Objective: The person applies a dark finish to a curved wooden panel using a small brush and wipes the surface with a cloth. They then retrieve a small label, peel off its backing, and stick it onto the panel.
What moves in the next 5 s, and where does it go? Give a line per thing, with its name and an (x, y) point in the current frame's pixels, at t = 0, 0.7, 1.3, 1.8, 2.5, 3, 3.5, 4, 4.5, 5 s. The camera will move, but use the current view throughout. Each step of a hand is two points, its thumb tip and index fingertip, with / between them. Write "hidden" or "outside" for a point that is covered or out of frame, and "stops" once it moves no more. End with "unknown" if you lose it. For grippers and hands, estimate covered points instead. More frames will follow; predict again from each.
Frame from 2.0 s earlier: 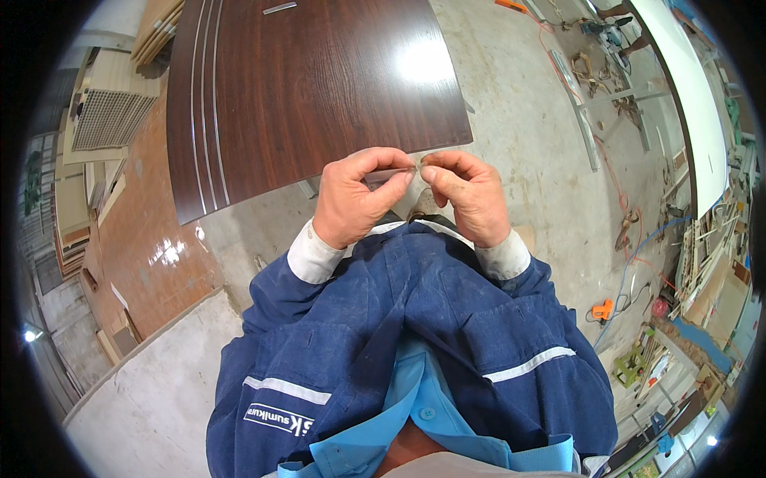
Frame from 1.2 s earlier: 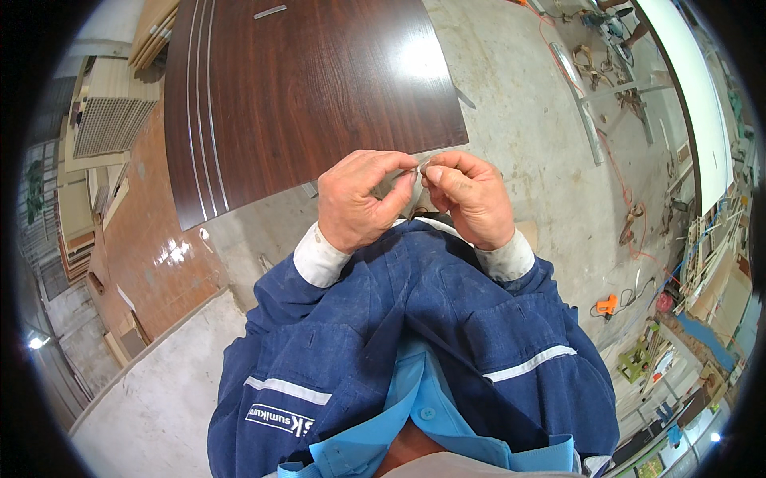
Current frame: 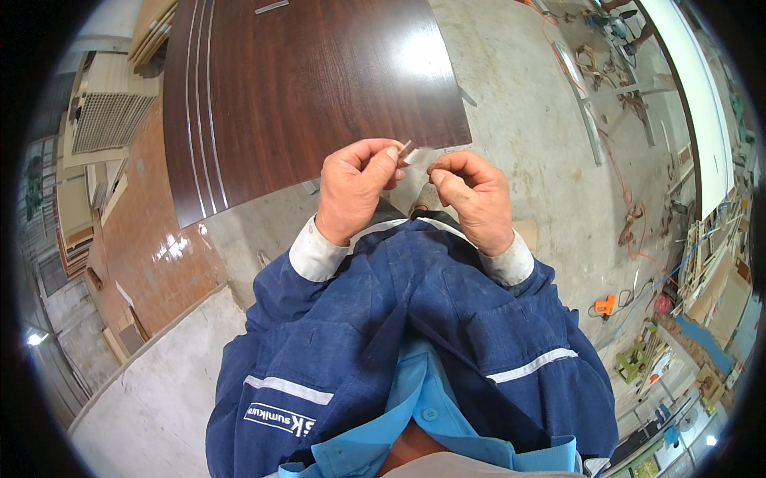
small gold label: (405, 151) (399, 133) (444, 143) (450, 150) (459, 176) (442, 180) (530, 153) (458, 120) (446, 135) (454, 138)
clear plastic label film: (421, 157) (384, 122) (426, 141) (460, 159) (484, 173) (461, 175) (468, 146) (475, 116) (460, 132) hidden
left hand: (390, 149)/(401, 148) (370, 125)/(381, 125) (432, 159)/(438, 145) (437, 176)/(445, 150) (432, 168)/(444, 179) (425, 181)/(424, 185) (473, 135)/(444, 89) (414, 143)/(418, 154) (424, 136)/(424, 137) (435, 143)/(431, 144)
right hand: (436, 173)/(430, 170) (508, 195)/(512, 196) (458, 153)/(448, 159) (468, 162)/(462, 161) (495, 167)/(483, 173) (461, 178)/(465, 178) (542, 164)/(544, 162) (479, 122)/(478, 122) (460, 130)/(461, 132) (464, 133)/(465, 136)

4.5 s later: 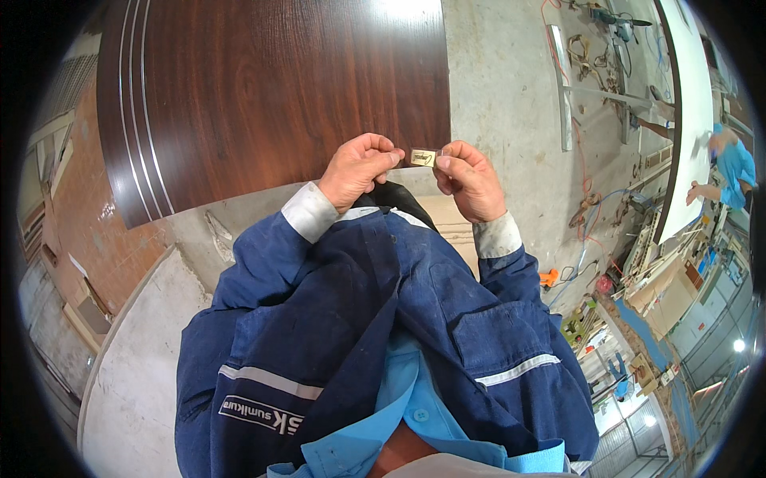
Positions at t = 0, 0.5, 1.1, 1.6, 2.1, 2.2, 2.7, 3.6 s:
small gold label: (423, 158) (430, 161) (425, 132) (412, 129) (413, 147) (414, 149) (407, 134) (408, 132)
clear plastic label film: (439, 157) hidden hidden hidden (436, 145) (437, 146) (426, 131) (425, 128)
left hand: (397, 155)/(395, 150) (407, 162)/(402, 159) (407, 134)/(404, 132) (394, 136)/(387, 130) (394, 150)/(382, 142) (394, 152)/(381, 144) (390, 141)/(371, 132) (396, 138)/(370, 127)
right hand: (441, 158)/(441, 159) (444, 163)/(444, 164) (439, 130)/(441, 132) (435, 129)/(438, 130) (436, 147)/(439, 151) (435, 148)/(439, 152) (428, 137)/(431, 139) (427, 133)/(434, 135)

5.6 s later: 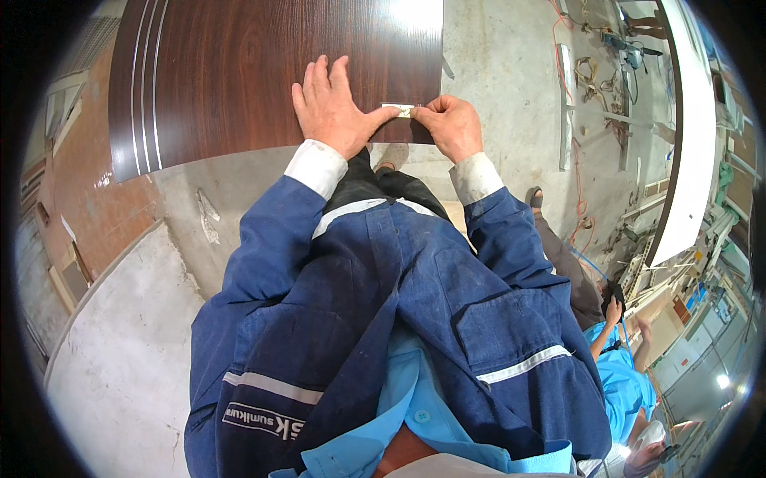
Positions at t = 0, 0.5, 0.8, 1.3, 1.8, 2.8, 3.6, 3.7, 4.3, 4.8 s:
left hand: (388, 103)/(341, 66) (403, 102)/(344, 47) (406, 97)/(341, 49) (385, 104)/(339, 58) (383, 95)/(335, 58) (406, 102)/(350, 57) (403, 106)/(357, 55) (405, 100)/(363, 49) stops
right hand: (415, 112)/(427, 120) (430, 97)/(429, 111) (428, 96)/(427, 110) (416, 105)/(421, 113) (418, 106)/(421, 111) (421, 110)/(427, 110) (422, 113)/(427, 111) (424, 110)/(430, 111) (419, 113)/(424, 110) (416, 117)/(421, 112)

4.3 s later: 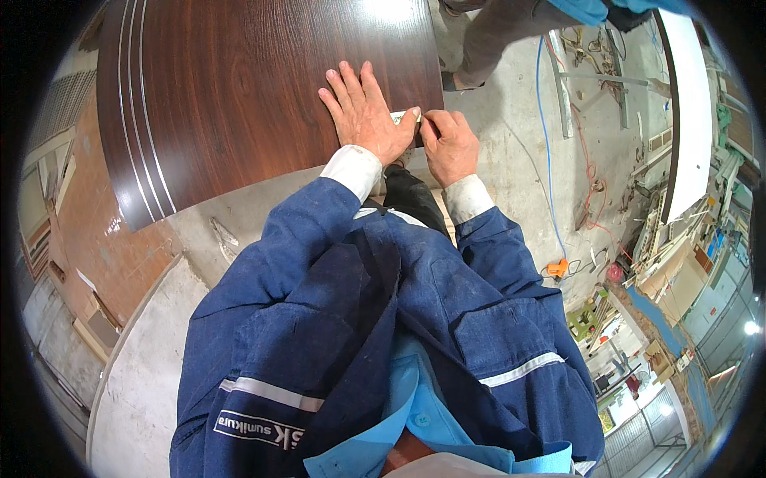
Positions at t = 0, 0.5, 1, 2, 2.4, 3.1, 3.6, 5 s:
left hand: (408, 108)/(361, 63) (410, 111)/(362, 65) (414, 110)/(364, 66) (415, 115)/(374, 75) (414, 113)/(374, 72) (414, 110)/(375, 72) (400, 117)/(375, 77) (418, 113)/(382, 41)
right hand: (426, 121)/(430, 116) (423, 124)/(427, 119) (431, 113)/(435, 116) (433, 114)/(436, 114) (434, 114)/(436, 115) (426, 125)/(429, 122) (421, 136)/(421, 130) (466, 213)/(466, 222)

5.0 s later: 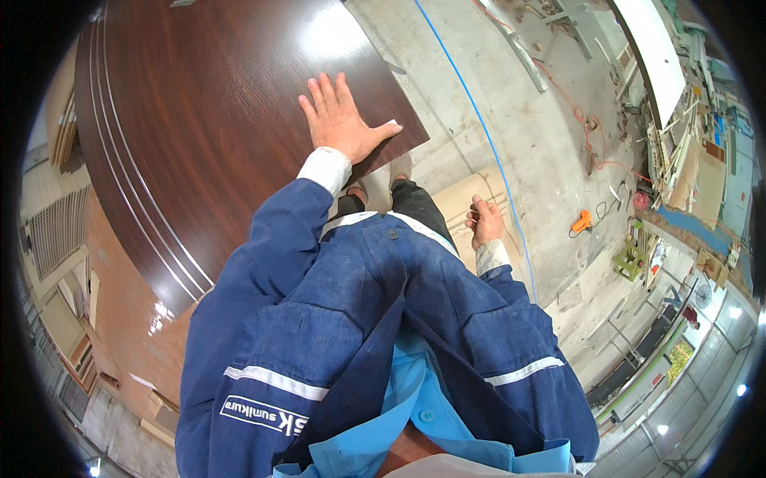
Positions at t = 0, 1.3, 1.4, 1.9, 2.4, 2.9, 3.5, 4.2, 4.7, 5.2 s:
clear plastic label film: hidden (395, 141) (400, 145) (399, 153) (423, 131) hidden hidden hidden hidden hidden
flat metal blade: (182, 2) (182, 2) (182, 2) (182, 2) (182, 2) (182, 2) (196, 23) (214, 131) stops
left hand: (393, 125)/(337, 76) (386, 140)/(381, 140) (393, 150)/(390, 150) (389, 158)/(388, 159) (414, 140)/(411, 134) (233, 51)/(228, 52) (211, 27)/(183, 22) (206, 153)/(201, 148) (205, 152)/(202, 154) (249, 148)/(219, 133)
right hand: (474, 196)/(477, 205) (441, 132)/(433, 130) (446, 131)/(434, 127) (405, 155)/(398, 148) (426, 129)/(414, 122) (479, 115)/(475, 118) (486, 253)/(485, 255) (472, 260)/(473, 266) (483, 263)/(481, 268) (491, 246)/(491, 250)

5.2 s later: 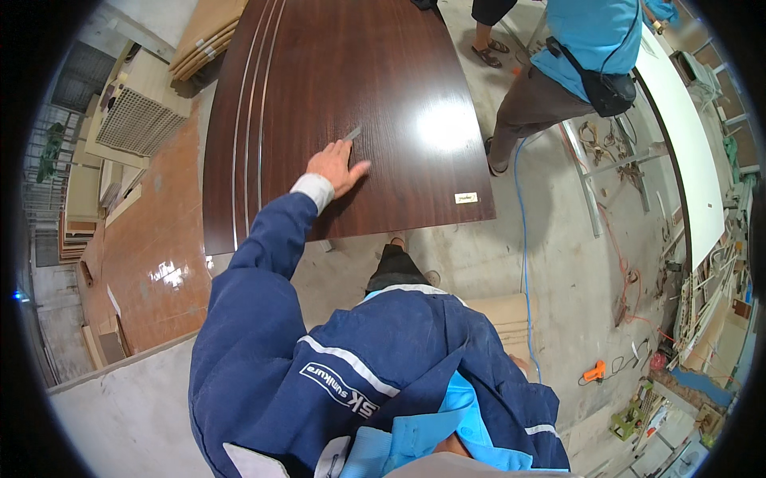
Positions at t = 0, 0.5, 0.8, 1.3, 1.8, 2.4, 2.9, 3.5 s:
flat metal blade: (352, 135) (353, 216) (350, 235) (228, 231) (170, 229) (173, 156) (179, 119) hidden
left hand: (364, 163)/(345, 140) (344, 243)/(347, 222) (346, 246)/(347, 235) (220, 288)/(216, 283) (177, 234)/(179, 231) (177, 220)/(176, 224) (183, 117)/(184, 121) (182, 102)/(183, 105)
right hand: (507, 356)/(506, 360) (535, 315)/(534, 322) (521, 224)/(516, 236) (247, 206)/(276, 173) (262, 217)/(281, 181) (282, 200)/(302, 205) (278, 83)/(293, 92) outside

